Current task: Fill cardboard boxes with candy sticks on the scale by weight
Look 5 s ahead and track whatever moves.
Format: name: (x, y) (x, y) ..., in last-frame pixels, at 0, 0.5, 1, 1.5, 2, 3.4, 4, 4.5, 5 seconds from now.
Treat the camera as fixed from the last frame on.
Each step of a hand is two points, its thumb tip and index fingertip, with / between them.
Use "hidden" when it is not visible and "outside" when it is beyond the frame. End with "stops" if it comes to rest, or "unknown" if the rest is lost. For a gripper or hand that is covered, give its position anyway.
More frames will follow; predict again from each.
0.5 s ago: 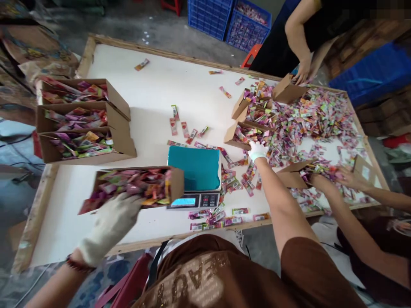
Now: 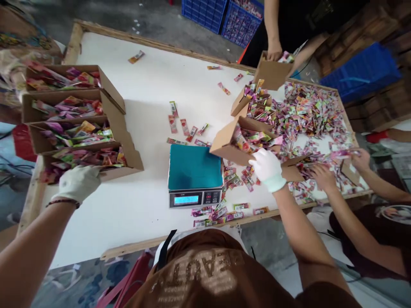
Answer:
cardboard box of candy sticks: (90, 161) (83, 147) stops
cardboard box of candy sticks: (243, 143) (205, 181) (201, 195) (201, 195) (201, 195) (204, 179) (145, 174) (96, 171) (97, 178)
cardboard box of candy sticks: (295, 170) (295, 170) (295, 170) (295, 170) (295, 170) (295, 170) (271, 185) (228, 162) (210, 172)
handful of candy sticks: hidden hidden (199, 175) (222, 172) hidden hidden hidden hidden hidden
left hand: (106, 173)/(97, 180) (151, 200)/(148, 190) (147, 226)/(146, 214) (152, 224)/(151, 213) (155, 197)/(153, 187) (203, 194)/(201, 192) unknown
right hand: (250, 158)/(251, 161) (216, 196)/(209, 185) (204, 186)/(200, 172) (228, 182)/(226, 176) (266, 193)/(262, 185) (252, 169)/(247, 169) (278, 198)/(278, 197) (241, 190)/(239, 188) (239, 192)/(235, 177)

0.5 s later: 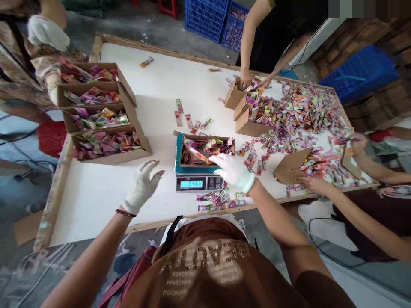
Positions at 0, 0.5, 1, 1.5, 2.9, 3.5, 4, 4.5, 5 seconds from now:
cardboard box of candy sticks: (207, 152) (203, 156) (203, 156) (203, 156) (206, 154) (155, 151) (114, 149) (115, 154) (115, 154)
cardboard box of candy sticks: (295, 167) (295, 167) (295, 167) (295, 167) (295, 167) (271, 174) (228, 148) (211, 152) (212, 154)
handful of candy sticks: hidden (202, 151) (221, 144) hidden hidden hidden hidden hidden hidden
left hand: (162, 170)/(158, 163) (158, 191)/(156, 184) (162, 189)/(161, 183) (166, 160)/(164, 154) (205, 167)/(204, 169) unknown
right hand: (216, 167)/(211, 159) (206, 160)/(203, 149) (226, 151)/(224, 148) (261, 169)/(259, 163) (248, 142)/(243, 144) (275, 179)/(276, 179) (239, 164)/(237, 164) (235, 159)/(232, 147) (216, 165)/(208, 157)

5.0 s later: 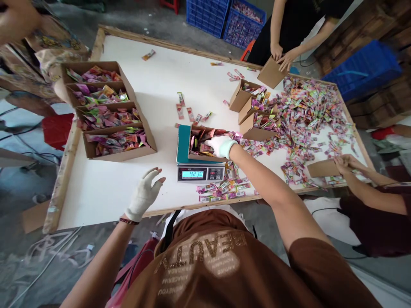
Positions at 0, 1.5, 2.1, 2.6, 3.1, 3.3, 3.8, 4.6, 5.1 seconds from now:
cardboard box of candy sticks: (210, 144) (210, 144) (210, 144) (210, 144) (210, 144) (210, 144) (210, 144) (124, 171) (107, 129)
cardboard box of candy sticks: (258, 126) (258, 126) (258, 126) (258, 126) (258, 126) (258, 126) (272, 120) (253, 125) (210, 140)
left hand: (163, 178)/(161, 171) (204, 155)/(208, 155) (167, 154)/(167, 150) (171, 162)/(172, 159) (202, 137)/(205, 135) (212, 131)/(213, 131) (219, 137)/(218, 133) (129, 188)/(138, 182) (116, 142)/(117, 141)
right hand: (216, 153)/(208, 145) (236, 138)/(233, 139) (273, 149)/(273, 138) (234, 142)/(236, 139) (271, 152)/(274, 155) (269, 153)/(273, 157) (265, 129)/(262, 123) (263, 136)/(265, 139) (224, 154)/(221, 152)

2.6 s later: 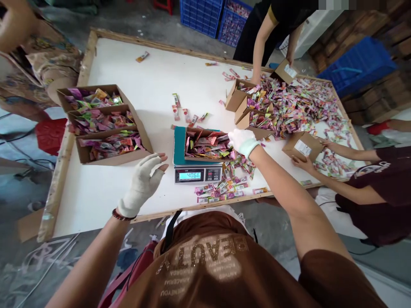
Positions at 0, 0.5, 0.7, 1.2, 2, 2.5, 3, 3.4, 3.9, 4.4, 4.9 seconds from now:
cardboard box of candy sticks: (207, 145) (207, 145) (207, 145) (207, 145) (119, 176) (101, 134) (97, 125) stops
cardboard box of candy sticks: (255, 125) (255, 125) (255, 125) (268, 118) (248, 125) (205, 141) (202, 143) (208, 146) stops
handful of candy sticks: hidden hidden hidden hidden hidden hidden hidden (210, 143) (218, 143) hidden hidden
left hand: (166, 165)/(167, 161) (196, 138)/(200, 137) (205, 133)/(208, 132) (213, 138)/(212, 133) (124, 192)/(133, 186) (110, 146)/(112, 145) (133, 158)/(126, 148) (157, 206)/(155, 200) (178, 197)/(177, 192) (172, 204)/(172, 200) (166, 209)/(166, 205)
right hand: (230, 143)/(232, 139) (267, 151)/(270, 154) (265, 152)/(269, 156) (261, 129)/(258, 122) (259, 135)/(260, 138) (220, 155)/(217, 153) (221, 145)/(213, 134) (213, 145)/(211, 142) (223, 137)/(217, 143) (252, 143)/(254, 129) (234, 140)/(231, 141)

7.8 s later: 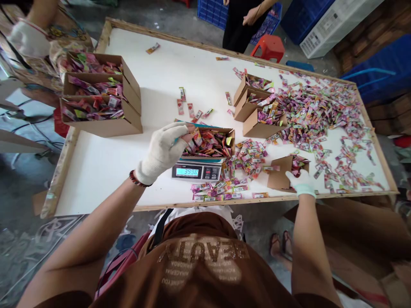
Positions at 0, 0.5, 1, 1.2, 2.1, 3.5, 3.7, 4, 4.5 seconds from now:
cardboard box of candy sticks: (207, 143) (208, 142) (170, 153) (110, 153) (99, 119) stops
cardboard box of candy sticks: (288, 175) (290, 172) (259, 133) (210, 133) (190, 131) (198, 138) stops
green candy stick: hidden hidden hidden hidden hidden (201, 146) (207, 144) (261, 154) hidden
left hand: (191, 136)/(195, 134) (222, 144)/(218, 142) (170, 165)/(178, 163) (118, 170)/(124, 164) (128, 139)/(122, 133) (154, 197)/(154, 191) (156, 195)/(157, 189) (161, 187)/(161, 181) (155, 192)/(155, 186)

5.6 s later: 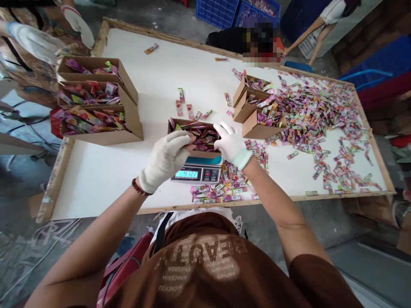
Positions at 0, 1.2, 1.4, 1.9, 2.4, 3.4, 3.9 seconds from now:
cardboard box of candy sticks: (198, 139) (198, 139) (198, 139) (191, 141) (108, 147) (98, 127) (98, 127)
cardboard box of candy sticks: (262, 125) (262, 125) (262, 125) (240, 128) (206, 134) (194, 140) (194, 140)
pink candy stick: hidden hidden hidden hidden hidden (172, 139) (258, 148)
left hand: (192, 146)/(196, 142) (230, 130)/(235, 107) (197, 126)/(201, 116) (191, 153)/(198, 152) (115, 162)/(122, 161) (144, 181)/(142, 172) (158, 193)/(158, 187)
right hand: (214, 145)/(210, 148) (243, 144)/(235, 134) (257, 141)/(258, 124) unknown

